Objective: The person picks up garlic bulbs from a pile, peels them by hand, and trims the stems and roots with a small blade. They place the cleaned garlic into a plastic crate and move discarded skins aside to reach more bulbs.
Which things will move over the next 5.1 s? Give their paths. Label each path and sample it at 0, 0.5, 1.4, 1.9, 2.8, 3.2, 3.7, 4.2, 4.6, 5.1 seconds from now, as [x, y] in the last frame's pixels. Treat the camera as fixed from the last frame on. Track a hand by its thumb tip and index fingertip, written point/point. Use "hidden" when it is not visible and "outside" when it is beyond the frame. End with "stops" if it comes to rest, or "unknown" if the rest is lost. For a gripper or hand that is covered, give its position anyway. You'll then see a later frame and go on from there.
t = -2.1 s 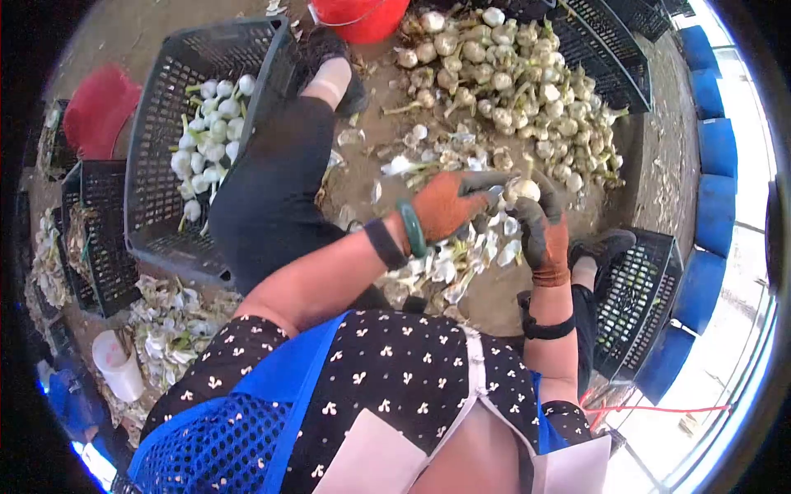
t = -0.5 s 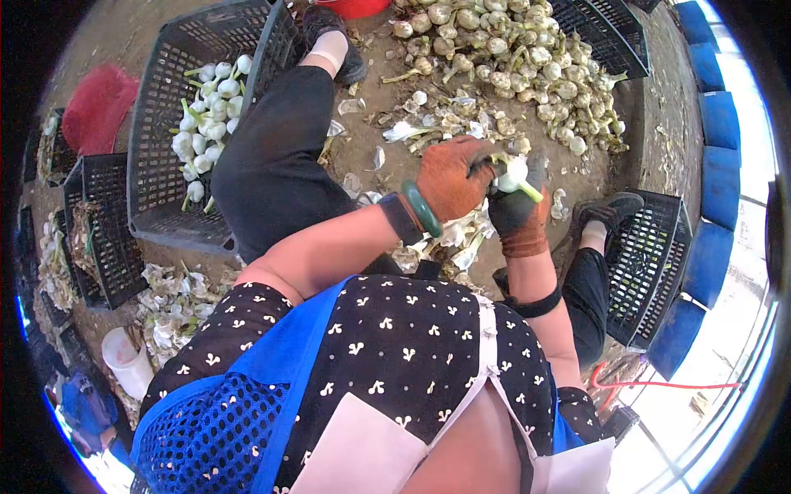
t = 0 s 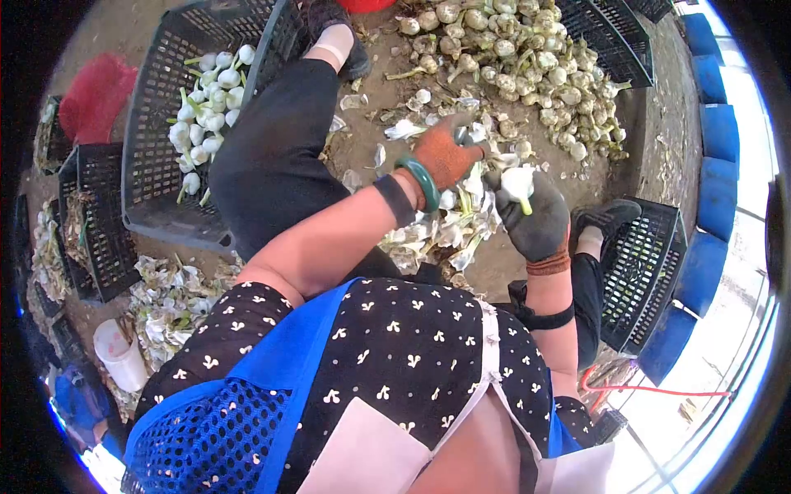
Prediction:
small metal knife: hidden hidden [407, 113] [468, 146] [489, 175] hidden hidden hidden hidden hidden
garlic bulb with short stem: [518, 183] [517, 196] [242, 12] hidden hidden hidden hidden hidden hidden hidden
garlic bulb with green stem: hidden hidden hidden [521, 128] [507, 192] [516, 187] [523, 188] [529, 206] [515, 184] [514, 191]
left hand: [480, 140]/[468, 126] [492, 188]/[505, 169] [378, 64]/[402, 33] [470, 144]/[472, 133] [492, 187]/[491, 180] [492, 178]/[489, 171] [502, 183]/[506, 167] [476, 129]/[472, 121] [493, 193]/[505, 167] [490, 189]/[497, 175]
right hand: [548, 172]/[516, 164] [531, 196]/[521, 179] [510, 163]/[521, 150] [538, 120]/[524, 113] [491, 197]/[510, 165] [506, 196]/[514, 172] [541, 177]/[514, 177] [548, 171]/[542, 190] [519, 192]/[511, 166] [506, 197]/[510, 169]

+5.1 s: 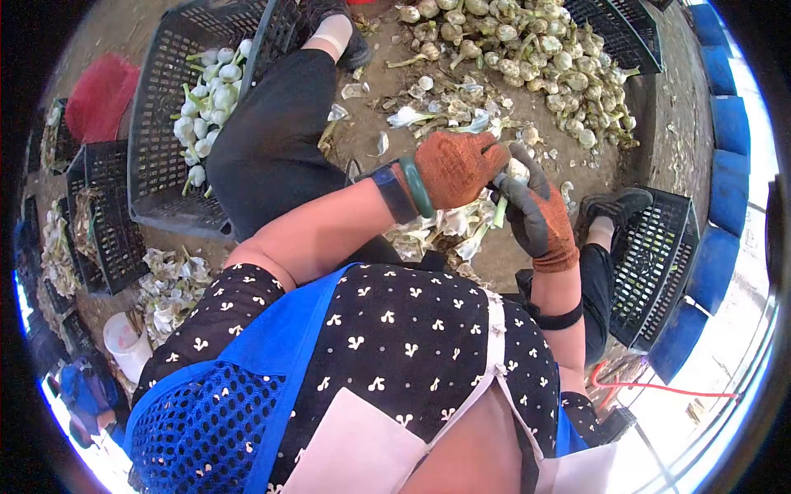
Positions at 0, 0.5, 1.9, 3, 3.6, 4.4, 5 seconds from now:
small metal knife: hidden hidden [401, 84] [491, 159] hidden hidden hidden
garlic bulb with green stem: [514, 173] [489, 203] [301, 22] hidden hidden hidden hidden
garlic bulb with short stem: hidden hidden hidden [523, 167] [507, 165] [528, 168] [518, 162]
left hand: [489, 171]/[495, 157] [488, 163]/[497, 144] [373, 37]/[401, 13] [495, 164]/[499, 155] [487, 161]/[493, 161] [498, 183]/[512, 167] [500, 163]/[511, 138]
right hand: [505, 179]/[511, 152] [491, 211]/[484, 192] [484, 183]/[489, 151] [512, 169]/[528, 139] [493, 179]/[513, 144] [516, 162]/[525, 156] [526, 165]/[513, 149]

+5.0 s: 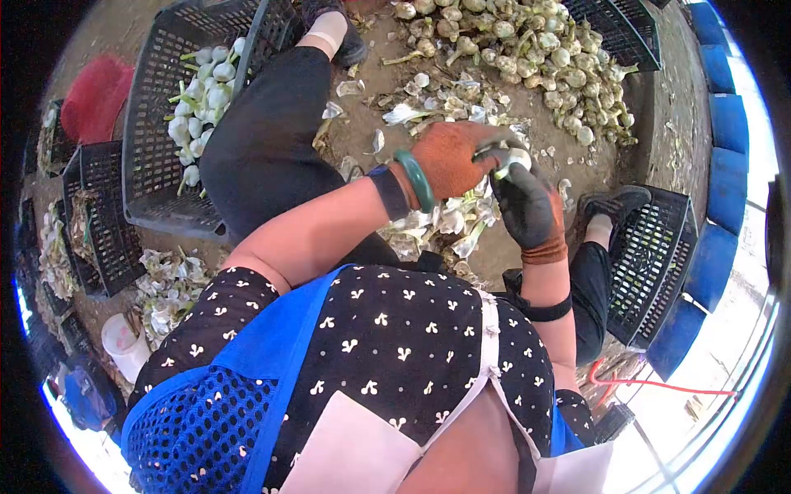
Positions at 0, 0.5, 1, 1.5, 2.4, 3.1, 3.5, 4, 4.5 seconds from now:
small metal knife: hidden hidden [456, 186] [459, 164] [475, 140] [460, 112] [451, 96] hidden hidden
garlic bulb with short stem: [515, 161] [495, 180] [240, 54] hidden hidden hidden hidden hidden hidden
garlic bulb with long stem: hidden hidden hidden hidden [504, 154] [522, 140] [513, 163] [511, 176] [503, 138]
left hand: [497, 162]/[508, 136] [468, 147]/[470, 127] [469, 185]/[469, 178] [469, 179]/[474, 167] [478, 145]/[480, 135] [499, 165]/[507, 148] [465, 105]/[453, 98] [487, 170]/[492, 151] [496, 165]/[496, 147]
right hand: [523, 164]/[511, 147] [504, 186]/[507, 136] [514, 48]/[519, 37] [502, 72]/[519, 72] [487, 169]/[504, 131] [542, 156]/[510, 140] [545, 139]/[501, 139] [529, 168]/[523, 156] [544, 140]/[535, 130]

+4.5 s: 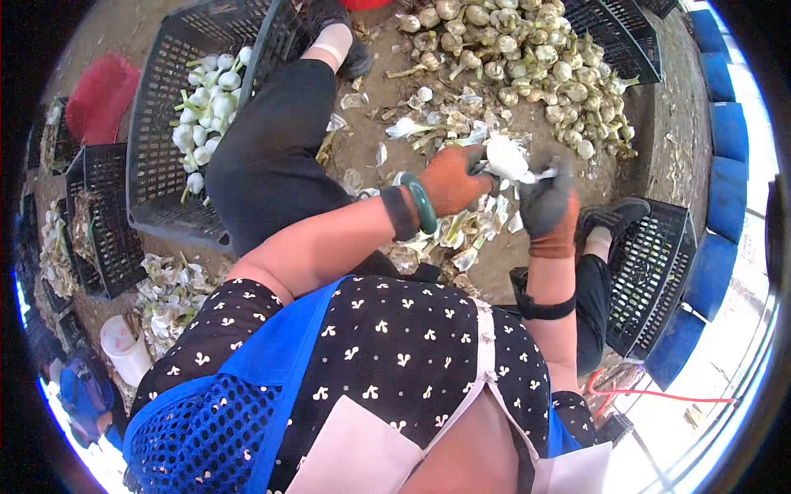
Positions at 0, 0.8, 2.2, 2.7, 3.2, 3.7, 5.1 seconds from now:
small metal knife: hidden [434, 120] [475, 167] hidden hidden hidden [417, 126]
garlic bulb with long stem: hidden hidden [503, 181] [511, 186] [520, 173] [526, 199] [215, 91]
left hand: [497, 183]/[497, 164] [438, 100]/[444, 96] [477, 176]/[482, 168] [495, 176]/[493, 163] [487, 189]/[503, 173] [464, 112]/[453, 104] [422, 89]/[426, 75]
right hand: [544, 158]/[535, 148] [513, 77]/[527, 78] [484, 196]/[501, 160] [486, 205]/[514, 157] [551, 169]/[517, 163] [554, 168]/[527, 178] [486, 153]/[493, 135]

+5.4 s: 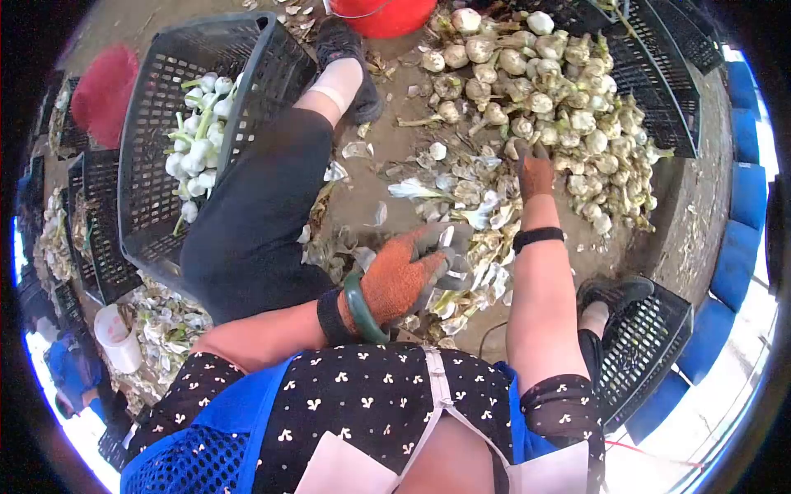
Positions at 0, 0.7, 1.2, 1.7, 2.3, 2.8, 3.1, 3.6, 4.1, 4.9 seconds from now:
small metal knife: [441, 253] [487, 296] [480, 290] hidden hidden hidden [485, 274] [466, 256] [445, 237] [463, 267]
garlic bulb with pale stem: hidden [512, 300] [504, 309] [511, 319] [520, 337] [507, 321] [517, 310] [376, 245] hidden hidden
left hand: [440, 256]/[452, 232] [483, 310]/[496, 293] [479, 304]/[489, 282] [488, 304]/[486, 288] [460, 242]/[465, 234] [484, 322]/[505, 301] [491, 312]/[491, 284] [402, 306]/[433, 260] [460, 222]/[468, 208] [475, 281]/[475, 266]
right hand: [519, 153]/[528, 154] [494, 309]/[522, 278] [484, 322]/[514, 287] [534, 310]/[485, 327] [555, 301]/[529, 329] [514, 327]/[519, 297] [501, 332]/[508, 306] [489, 301]/[497, 260] [548, 173]/[564, 161] [478, 305]/[494, 276]

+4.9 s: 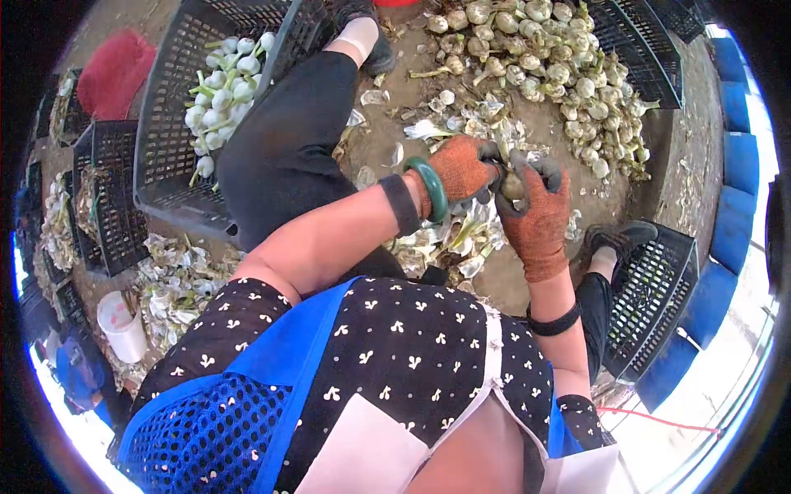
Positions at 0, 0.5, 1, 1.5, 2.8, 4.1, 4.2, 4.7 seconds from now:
small metal knife: [491, 150] [503, 164] hidden hidden [460, 155] [496, 177] [494, 174] hidden
garlic bulb with short stem: [513, 185] [532, 192] [538, 180] [535, 190] hidden hidden hidden hidden
garlic bulb with thick stem: hidden hidden hidden hidden hidden [517, 201] [516, 199] [550, 215]
left hand: [500, 172]/[497, 166] [509, 180]/[509, 169] [510, 192]/[526, 179] [506, 162]/[492, 125] [470, 132]/[472, 121] [505, 187]/[508, 178] [503, 184]/[505, 174] [515, 187]/[518, 177]
right hand: [505, 196]/[517, 158] [517, 201]/[533, 165] [567, 179]/[534, 166] [570, 178]/[540, 164] [541, 99]/[552, 100] [510, 205]/[531, 176] [505, 203]/[532, 171] [558, 206]/[539, 172]

